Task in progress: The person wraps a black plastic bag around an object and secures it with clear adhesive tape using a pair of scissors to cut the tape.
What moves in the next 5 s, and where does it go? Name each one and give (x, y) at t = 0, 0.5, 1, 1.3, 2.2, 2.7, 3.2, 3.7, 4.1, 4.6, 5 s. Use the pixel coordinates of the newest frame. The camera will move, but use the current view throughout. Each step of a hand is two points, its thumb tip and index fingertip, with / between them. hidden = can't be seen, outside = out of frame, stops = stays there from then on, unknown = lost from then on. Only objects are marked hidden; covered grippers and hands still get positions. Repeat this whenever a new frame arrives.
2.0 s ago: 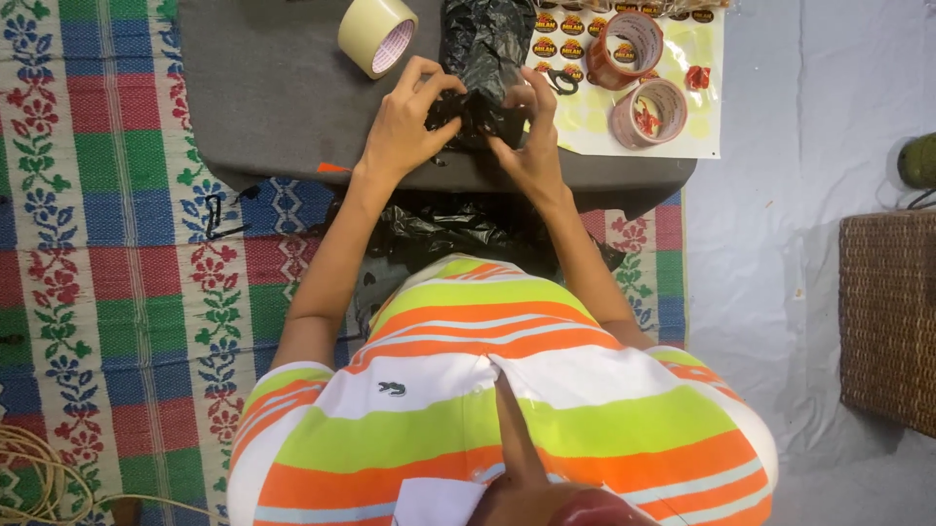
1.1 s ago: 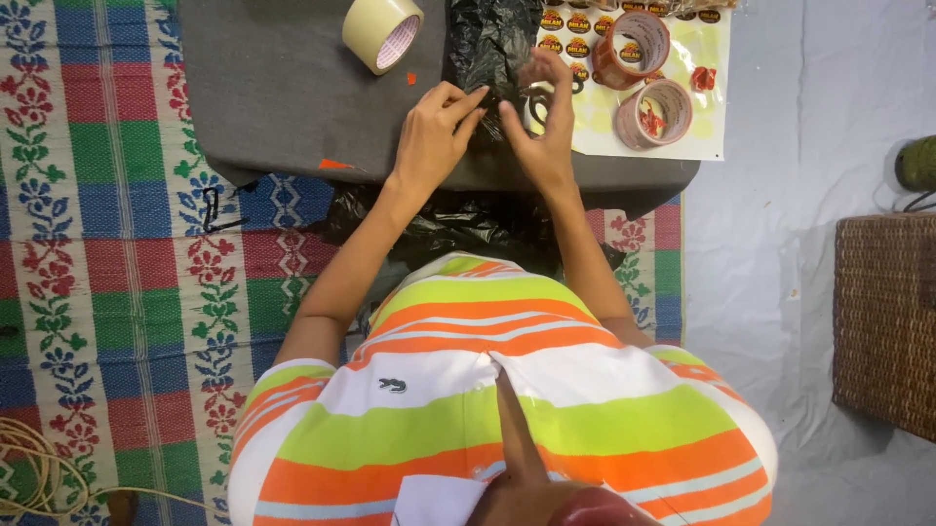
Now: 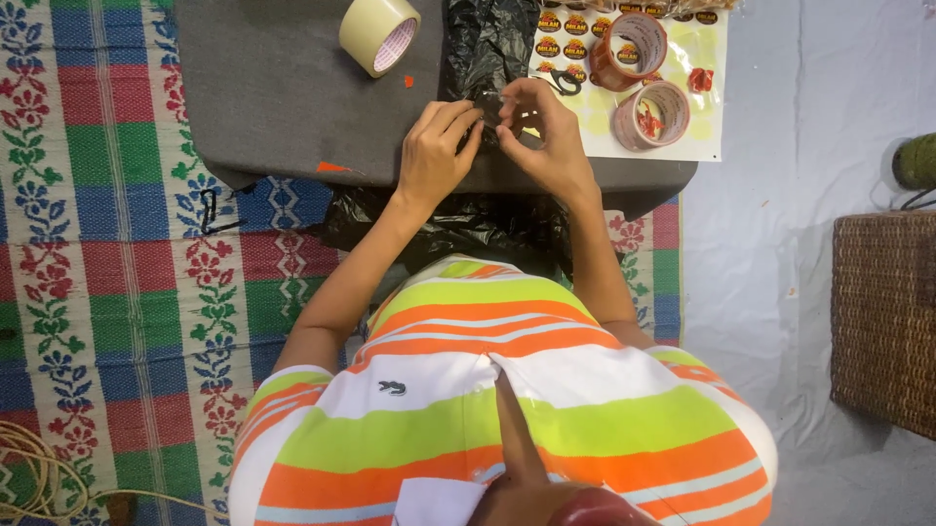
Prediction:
left hand: (477, 125)/(476, 111) (460, 123)/(467, 105) (472, 111)/(451, 78) (474, 115)/(462, 107) (462, 126)/(484, 84) (477, 123)/(480, 76) (500, 138)/(502, 99) (501, 115)/(496, 79) (502, 104)/(492, 44) (507, 65)/(473, 2) (513, 44)/outside
right hand: (502, 131)/(508, 94) (490, 129)/(508, 89) (489, 117)/(501, 81) (497, 98)/(508, 81) (495, 110)/(492, 84) (513, 49)/(531, 14) (511, 30)/outside (530, 42)/outside (552, 49)/(586, 3) (534, 55)/(568, 11) (549, 46)/(566, 10)

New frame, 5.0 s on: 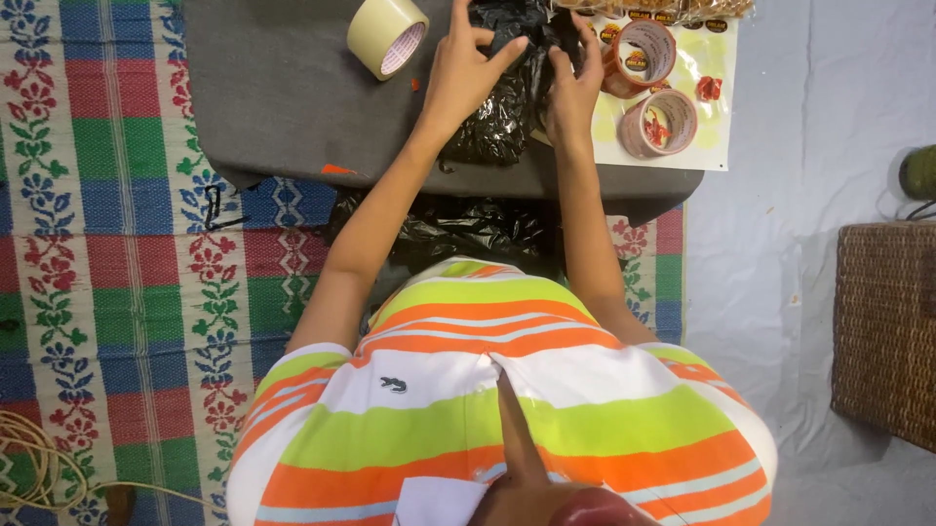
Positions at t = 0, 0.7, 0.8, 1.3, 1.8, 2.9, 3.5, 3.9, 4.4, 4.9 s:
left hand: (519, 48)/outside (503, 47)/(505, 24) (508, 67)/(498, 29) (504, 35)/(484, 11) (499, 18)/outside (499, 116)/(475, 35) (474, 108)/(493, 84) (476, 114)/(491, 92) (478, 119)/(484, 105) (478, 123)/(483, 101)
right hand: (555, 50)/(574, 14) (555, 56)/(571, 28) (561, 51)/(563, 39) (571, 40)/(548, 31) (550, 44)/(541, 41) (552, 47)/(563, 20) (536, 142)/(527, 130) (549, 118)/(541, 102) (569, 118)/(542, 101) (549, 116)/(529, 100)

